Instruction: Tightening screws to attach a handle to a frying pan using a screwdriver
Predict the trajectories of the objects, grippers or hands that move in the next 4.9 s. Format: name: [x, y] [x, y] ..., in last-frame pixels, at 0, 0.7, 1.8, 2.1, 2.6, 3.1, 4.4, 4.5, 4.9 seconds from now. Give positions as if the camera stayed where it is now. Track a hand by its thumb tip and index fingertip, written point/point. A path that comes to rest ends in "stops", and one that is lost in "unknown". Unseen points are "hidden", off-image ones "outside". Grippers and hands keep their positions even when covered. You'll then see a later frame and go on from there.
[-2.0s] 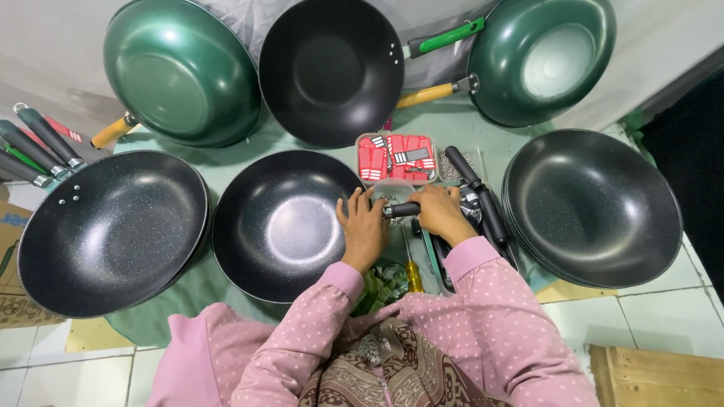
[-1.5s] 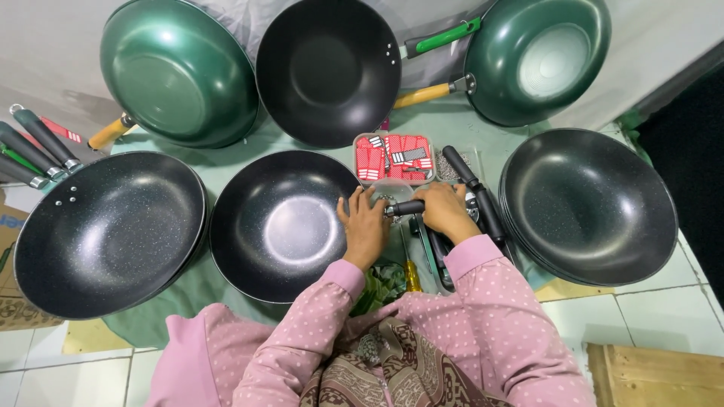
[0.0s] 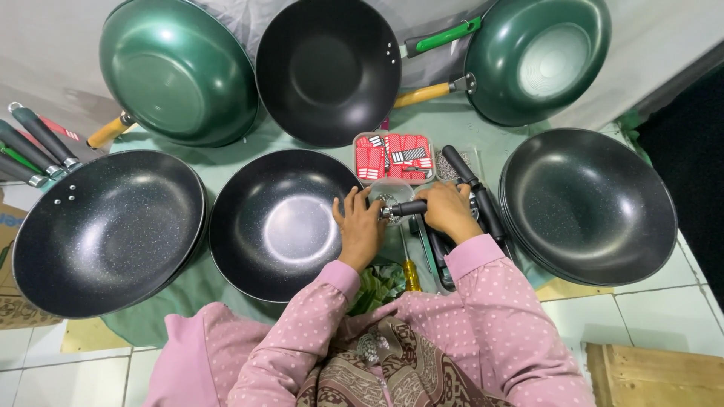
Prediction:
right hand: [429, 212]/[417, 202] [426, 214]/[417, 200] [417, 217]/[407, 203] [426, 212]/[415, 200] [416, 217]/[406, 202] [426, 212]/[415, 199] [420, 213]/[411, 198] [426, 212]/[416, 197] [416, 213]/[406, 198]

